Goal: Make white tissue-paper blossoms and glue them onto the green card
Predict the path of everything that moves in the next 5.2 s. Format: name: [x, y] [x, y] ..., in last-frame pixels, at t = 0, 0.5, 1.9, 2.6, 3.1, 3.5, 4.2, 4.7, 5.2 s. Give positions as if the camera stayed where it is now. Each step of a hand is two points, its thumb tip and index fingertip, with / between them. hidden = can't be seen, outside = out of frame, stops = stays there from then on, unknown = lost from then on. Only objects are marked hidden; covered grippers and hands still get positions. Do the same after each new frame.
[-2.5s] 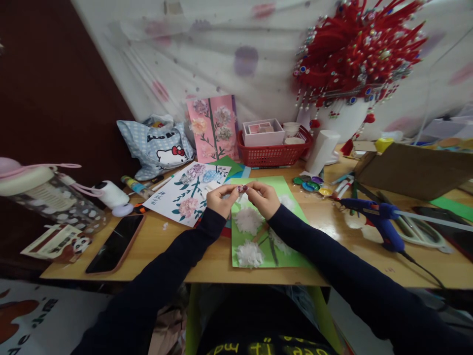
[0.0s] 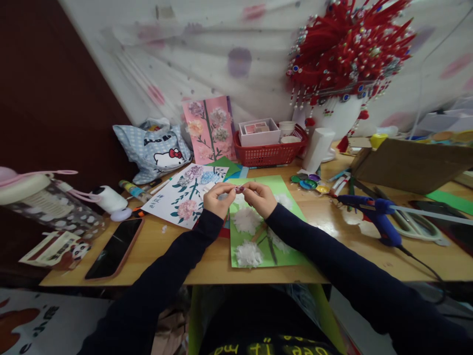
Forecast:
small white tissue-paper piece: [239, 196] [239, 197] [235, 192] [238, 194] [234, 192] [230, 191] [236, 192] [240, 194] [240, 187]
left hand: [235, 190]/[238, 189] [235, 190]/[237, 189] [231, 186]/[232, 186] [237, 187]/[236, 186] [228, 182]/[227, 185] [219, 178]/[217, 181] [237, 191]/[237, 185] [240, 196]/[241, 197] [241, 192]/[237, 197]
right hand: [241, 189]/[240, 195] [242, 189]/[240, 195] [242, 187]/[238, 195] [242, 191]/[239, 194] [244, 191]/[239, 194] [246, 191]/[240, 194] [256, 168]/[244, 181] [245, 178]/[239, 186] unknown

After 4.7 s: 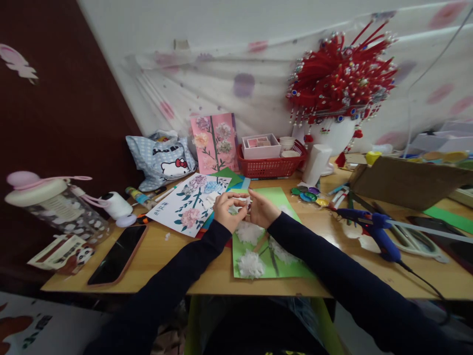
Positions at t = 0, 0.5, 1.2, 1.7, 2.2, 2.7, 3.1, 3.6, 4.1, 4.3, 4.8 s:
left hand: [243, 206]/[244, 207] [243, 202]/[240, 206] [236, 198]/[238, 200] [238, 200]/[238, 203] [237, 200]/[237, 204] [236, 198]/[238, 201] [235, 199]/[236, 201] [233, 197]/[234, 200] [234, 198]/[235, 199] [235, 198]/[235, 201] [224, 192]/[224, 197]

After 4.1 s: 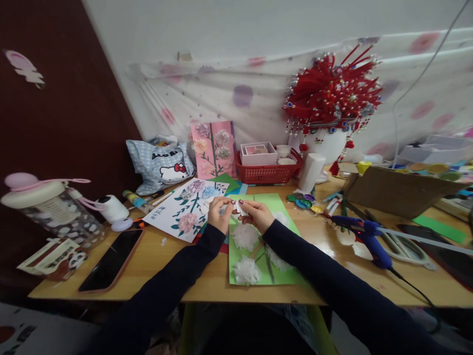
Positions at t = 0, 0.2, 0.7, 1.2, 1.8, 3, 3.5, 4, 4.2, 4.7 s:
left hand: [231, 203]/[232, 205] [233, 203]/[232, 207] [222, 198]/[221, 203] [231, 205]/[228, 210] [235, 203]/[233, 211] [237, 205]/[235, 219] [237, 205]/[235, 217] [228, 200]/[227, 212] [225, 200]/[223, 211] [234, 204]/[232, 217]
right hand: [238, 203]/[236, 205] [237, 203]/[236, 205] [245, 206]/[243, 200] [233, 208]/[241, 209] [237, 208]/[239, 220] [241, 214]/[240, 224] [238, 205]/[245, 217] [247, 203]/[245, 205] [255, 201]/[258, 202] [236, 205]/[244, 215]

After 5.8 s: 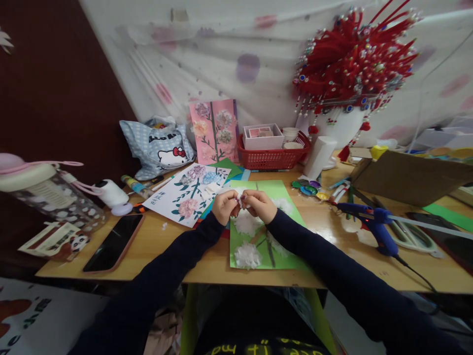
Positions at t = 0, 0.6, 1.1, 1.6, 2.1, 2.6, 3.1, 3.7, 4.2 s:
left hand: [240, 198]/[241, 208] [238, 188]/[237, 204] [240, 189]/[236, 192] [240, 188]/[232, 192] [246, 198]/[238, 199] [243, 193]/[236, 193] [230, 183]/[222, 187] [247, 197]/[243, 188] [240, 188]/[236, 192]
right hand: [243, 199]/[246, 207] [238, 190]/[242, 198] [242, 189]/[247, 192] [254, 180]/[258, 187] [245, 194]/[249, 197] [245, 193]/[247, 196] [246, 192]/[246, 195] [253, 173]/[240, 188] unknown

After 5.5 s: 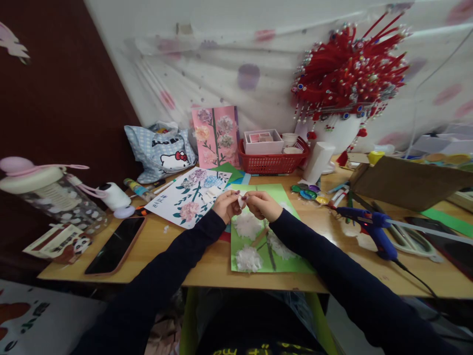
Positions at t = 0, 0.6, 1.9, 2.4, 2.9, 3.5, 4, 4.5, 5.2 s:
left hand: [242, 193]/[237, 198] [242, 190]/[237, 191] [244, 197]/[242, 204] [242, 191]/[243, 203] [245, 196]/[246, 193] [241, 195]/[243, 192] stops
right hand: [242, 197]/[247, 204] [240, 199]/[247, 200] [246, 200]/[247, 207] [248, 198]/[248, 203] [251, 192]/[250, 197] [246, 194]/[245, 203] [249, 194]/[248, 200] stops

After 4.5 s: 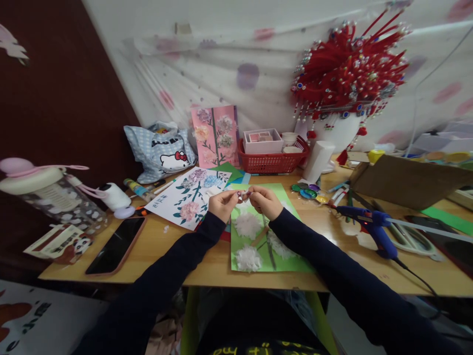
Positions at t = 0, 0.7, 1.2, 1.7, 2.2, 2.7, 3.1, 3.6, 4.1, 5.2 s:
small white tissue-paper piece: [244, 203] [243, 203] [243, 204] [237, 193] [236, 194] [239, 197] [248, 203] [241, 200] [240, 196] [240, 200]
left hand: [241, 193]/[243, 192] [240, 194]/[242, 192] [240, 193]/[241, 192] [229, 184]/[226, 187] [221, 184]/[219, 187] [232, 191]/[225, 184] [257, 207]/[252, 207] [244, 192]/[240, 198] [233, 185]/[233, 193] [239, 192]/[237, 197]
right hand: [250, 195]/[249, 199] [250, 195]/[249, 200] [249, 195]/[247, 200] [249, 194]/[244, 201] [250, 195]/[246, 200] [257, 175]/[244, 190] [264, 172]/[242, 185] [244, 189]/[245, 193] [244, 193]/[247, 195] [242, 193]/[244, 200]

